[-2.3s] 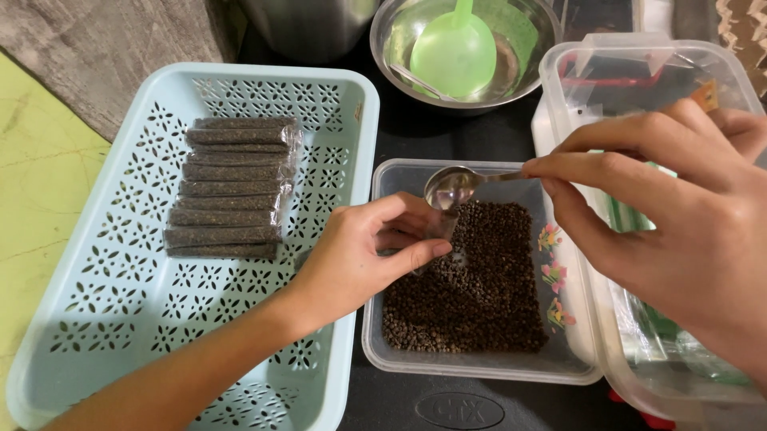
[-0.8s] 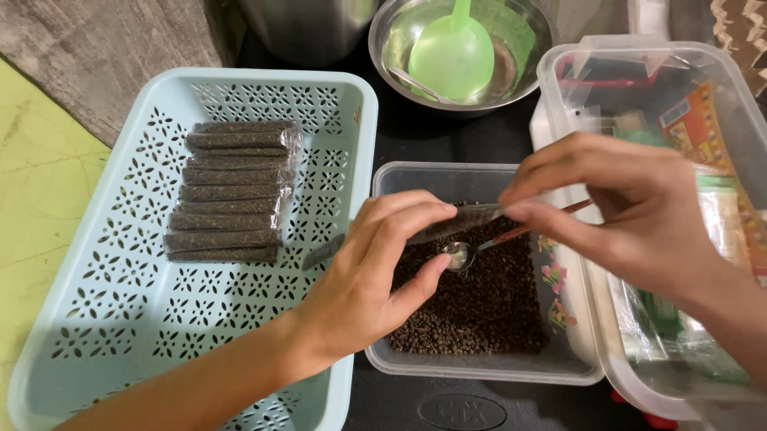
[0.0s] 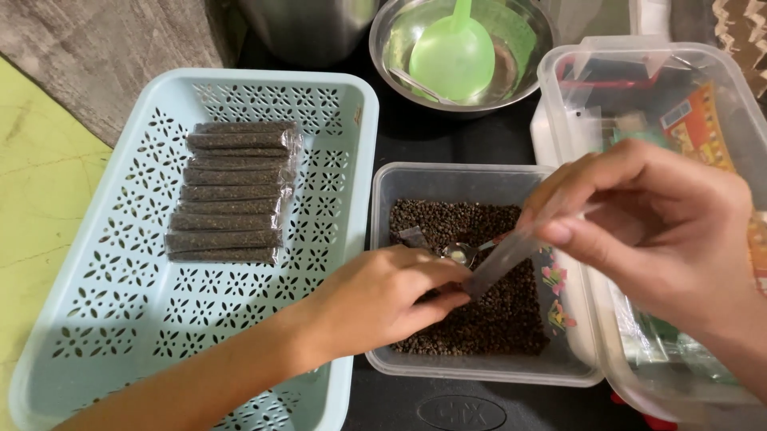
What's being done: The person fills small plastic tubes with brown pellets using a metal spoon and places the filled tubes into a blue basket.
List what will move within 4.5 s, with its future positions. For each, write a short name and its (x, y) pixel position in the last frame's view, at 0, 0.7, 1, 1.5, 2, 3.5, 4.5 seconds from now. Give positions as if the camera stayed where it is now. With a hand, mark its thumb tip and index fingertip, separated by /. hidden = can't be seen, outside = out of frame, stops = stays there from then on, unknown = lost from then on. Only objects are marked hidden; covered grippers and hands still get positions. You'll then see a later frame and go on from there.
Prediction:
clear plastic pellet tube: (494, 268) (476, 218) (484, 212) (487, 233) (482, 234) (461, 229) (476, 244)
left hand: (459, 305)/(473, 279) (454, 276)/(458, 227) (439, 267)/(455, 237) (446, 273)/(460, 250) (441, 272)/(452, 256) (449, 262)/(450, 234) (440, 242)/(460, 230)
right hand: (541, 229)/(557, 216) (534, 221)/(501, 183) (558, 205)/(529, 143) (530, 192)/(551, 160) (523, 210)/(513, 191) (485, 248)/(446, 198) (512, 213)/(501, 183)

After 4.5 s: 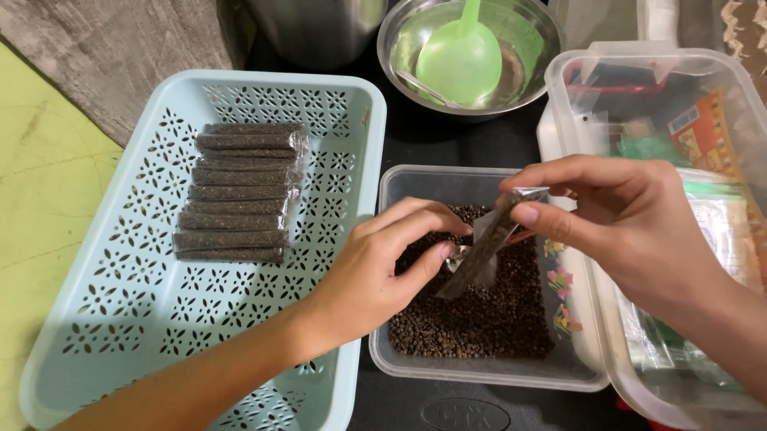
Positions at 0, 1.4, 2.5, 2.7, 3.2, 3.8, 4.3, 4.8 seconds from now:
clear plastic pellet tube: (483, 248) (474, 207) (405, 192) (357, 152) (228, 131) (236, 132) (249, 128) (249, 128)
left hand: (447, 246)/(467, 234) (459, 277)/(466, 230) (387, 178)/(385, 168) (333, 133)/(333, 128) (171, 113)/(179, 102) (211, 155)/(216, 150) (329, 190)/(341, 172) (459, 267)/(484, 252)
right hand: (519, 218)/(509, 188) (514, 201)/(500, 163) (467, 221)/(455, 203) (427, 188)/(403, 167) (268, 142)/(265, 139) (268, 148)/(269, 144) (391, 220)/(411, 219) (627, 200)/(623, 199)

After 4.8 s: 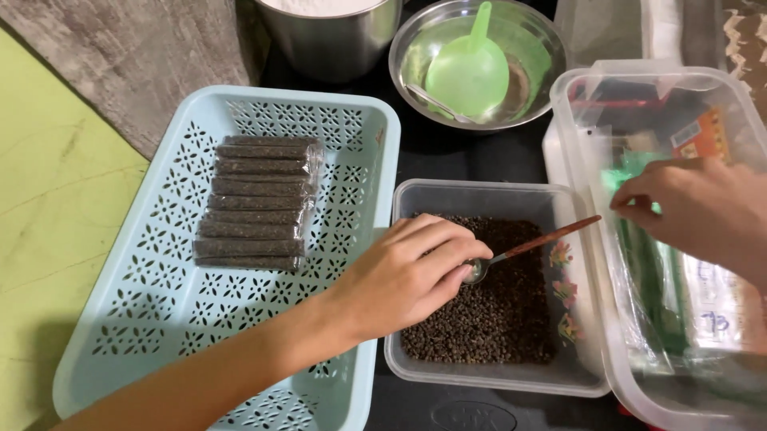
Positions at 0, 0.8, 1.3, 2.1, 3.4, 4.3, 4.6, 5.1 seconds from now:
metal spoon with brown handle: (525, 247) (525, 247) (525, 247) (525, 247) (525, 247) (525, 247) (471, 268) (486, 223)
clear plastic pellet tube: hidden (617, 178) (443, 261) (412, 255) (474, 245) (482, 259) (482, 250) (474, 248)
left hand: (465, 269)/(488, 256) (451, 256)/(474, 242) (433, 273)/(443, 245) (304, 261)/(310, 270) (456, 236)/(465, 206) (462, 264)/(458, 256) (461, 259)/(467, 250) (456, 256)/(456, 250)
right hand: (622, 205)/(618, 204) (602, 191)/(624, 189) (465, 302)/(478, 262) (526, 250)/(509, 255) (497, 251)/(488, 233) (508, 238)/(501, 218) (528, 235)/(500, 228) (564, 208)/(518, 206)

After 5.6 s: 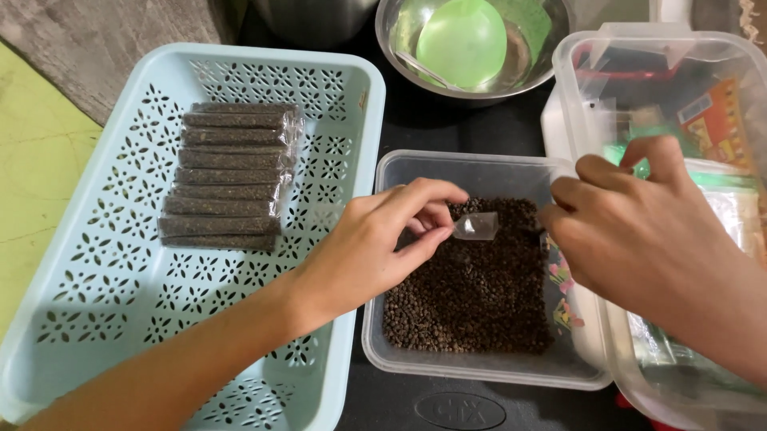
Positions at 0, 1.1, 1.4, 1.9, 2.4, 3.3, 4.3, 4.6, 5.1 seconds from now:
metal spoon with brown handle: hidden (494, 243) (499, 243) (522, 221) (497, 237) (544, 155) (538, 144) (517, 214) (505, 217)
clear plastic pellet tube: (465, 226) (465, 223) (467, 223) (461, 228) (461, 227) (457, 216) (446, 219) stops
left hand: (446, 237)/(465, 204) (457, 233)/(455, 222) (459, 238)/(458, 210) (457, 236)/(465, 225) (455, 236)/(460, 230) (452, 228)/(462, 211) stops
right hand: (591, 203)/(593, 239) (512, 202)/(513, 216) (524, 191)/(511, 217) (543, 219)/(557, 192) (518, 229)/(514, 225) (581, 138)/(576, 141) (575, 140)/(574, 127) (533, 207)/(541, 203) (533, 210)/(527, 210)

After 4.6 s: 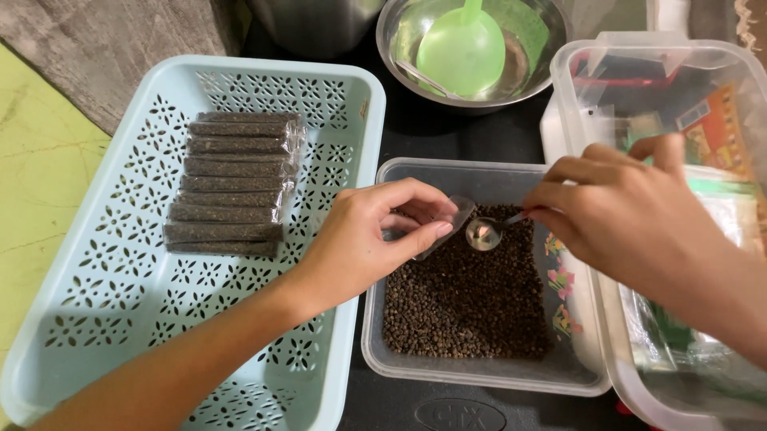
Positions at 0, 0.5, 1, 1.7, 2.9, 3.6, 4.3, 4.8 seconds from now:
metal spoon with brown handle: (513, 220) (501, 223) (524, 158) (519, 192) (523, 165) (521, 164) (495, 237) (505, 202)
right hand: (530, 213)/(538, 209) (529, 216)/(524, 216) (572, 144)/(555, 138) (551, 176)/(545, 177) (569, 148)/(554, 147) (569, 153)/(552, 147) (516, 231)/(516, 227) (529, 189)/(527, 191)

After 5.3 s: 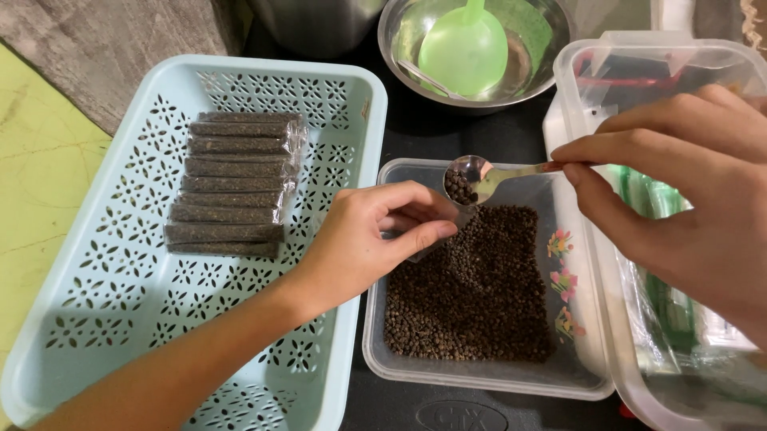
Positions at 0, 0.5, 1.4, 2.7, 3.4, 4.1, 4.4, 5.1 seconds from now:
metal spoon with brown handle: (523, 171) (520, 166) (504, 232) (527, 162) (494, 250) (526, 169) (521, 166) (494, 251)
left hand: (451, 234)/(460, 217) (451, 250)/(457, 212) (455, 242)/(460, 217) (457, 255)/(452, 222) (454, 243)/(456, 215) (449, 243)/(456, 211) (449, 243)/(455, 212) (456, 240)/(464, 216)
right hand: (570, 154)/(556, 152) (568, 160)/(556, 151) (533, 223)/(527, 223) (574, 157)/(558, 148) (522, 246)/(514, 239) (581, 156)/(567, 145) (572, 161)/(563, 151) (514, 240)/(509, 225)

